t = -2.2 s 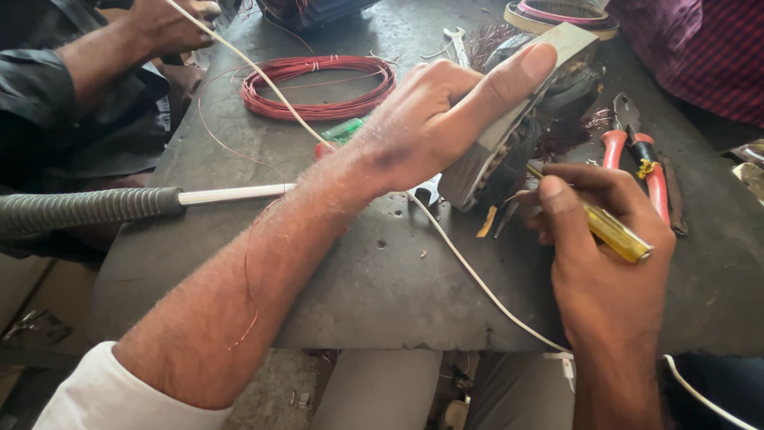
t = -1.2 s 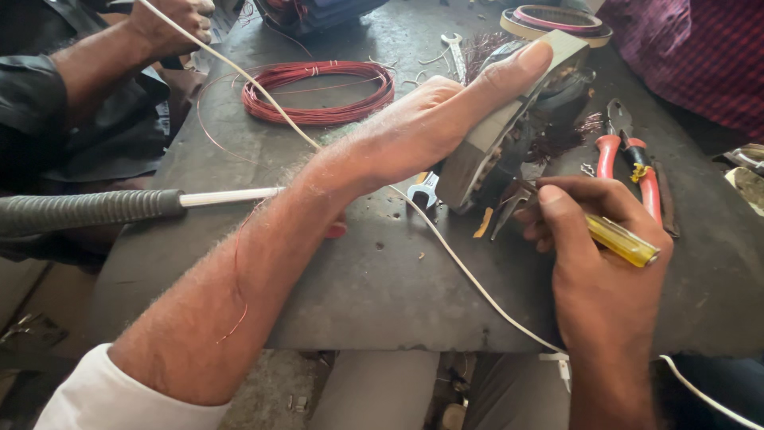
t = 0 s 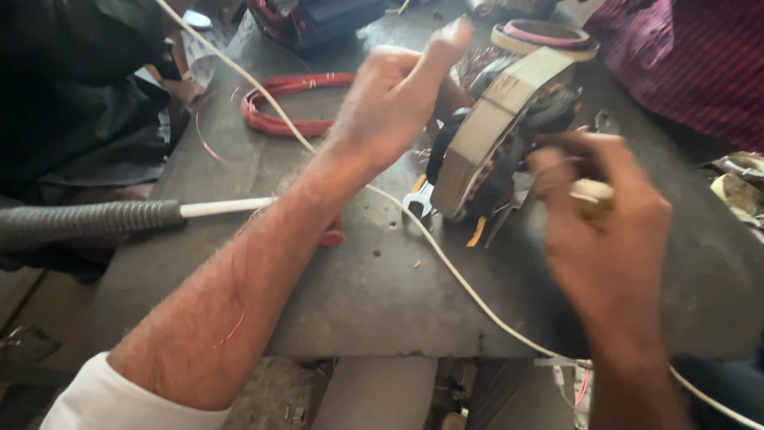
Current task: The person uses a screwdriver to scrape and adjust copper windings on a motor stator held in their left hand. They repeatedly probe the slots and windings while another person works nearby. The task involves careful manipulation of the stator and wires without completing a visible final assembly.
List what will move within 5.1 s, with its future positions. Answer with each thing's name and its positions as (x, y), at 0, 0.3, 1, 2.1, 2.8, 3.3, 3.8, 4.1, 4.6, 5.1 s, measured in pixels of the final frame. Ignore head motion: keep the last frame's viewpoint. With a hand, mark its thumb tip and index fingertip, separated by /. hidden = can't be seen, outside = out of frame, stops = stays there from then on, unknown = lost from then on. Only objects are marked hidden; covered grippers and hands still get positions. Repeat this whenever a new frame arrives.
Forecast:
yellow-handled screwdriver: (585, 193) (536, 189) hidden (623, 189) (589, 206) (579, 193) (572, 196) (596, 198) (577, 191) (590, 199)
left hand: (458, 34)/(459, 107) (466, 68)/(445, 70) (476, 147)/(456, 65) (478, 143)/(469, 65) (475, 130)/(452, 70) stops
right hand: (548, 158)/(554, 148) (507, 192)/(521, 156) (532, 182)/(531, 155) (606, 133)/(598, 152) (549, 147)/(570, 172) (541, 143)/(560, 169) (535, 152)/(554, 171) (554, 149)/(563, 177) (538, 154)/(548, 176) (554, 142)/(566, 173)

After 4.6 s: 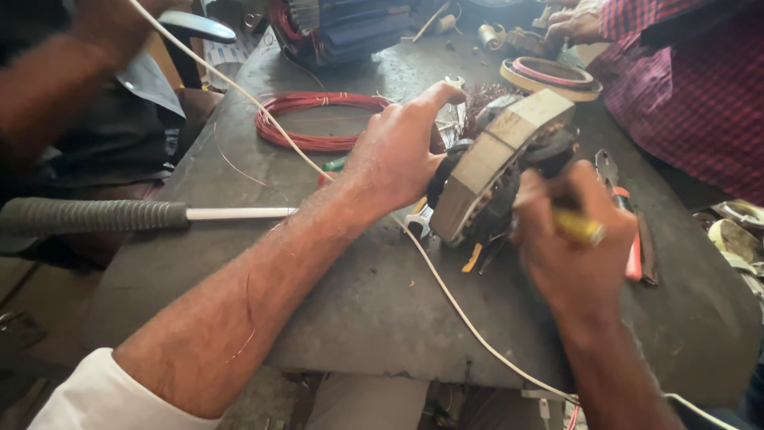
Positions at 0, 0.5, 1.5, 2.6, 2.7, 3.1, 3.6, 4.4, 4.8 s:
yellow-handled screwdriver: (563, 221) (575, 230) (575, 227) (583, 241) (582, 227) (589, 230) (560, 225) (573, 223) (570, 225)
right hand: (529, 183)/(537, 204) (545, 173)/(555, 203) (552, 176)/(560, 205) (553, 174)/(555, 208) (558, 172)/(560, 205) (568, 174)/(567, 204) (528, 183)/(536, 211) (549, 179)/(562, 199) (537, 175)/(551, 201)

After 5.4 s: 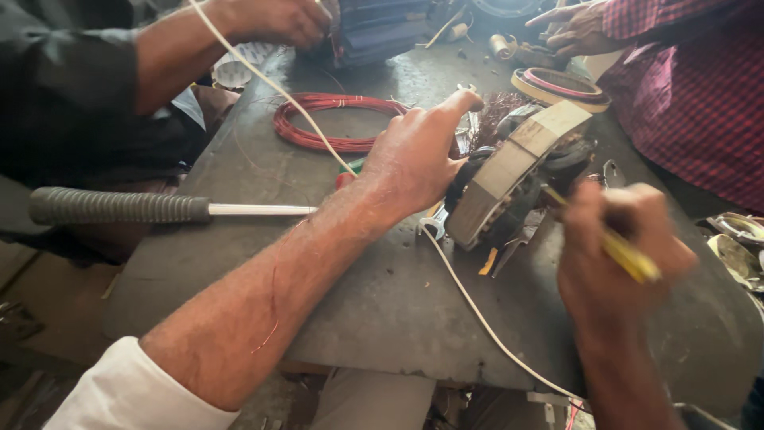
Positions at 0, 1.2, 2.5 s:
yellow-handled screwdriver: (610, 240) (648, 229) (604, 244)
right hand: (590, 183)/(594, 212) (622, 198)/(639, 203) (577, 184)/(576, 194)

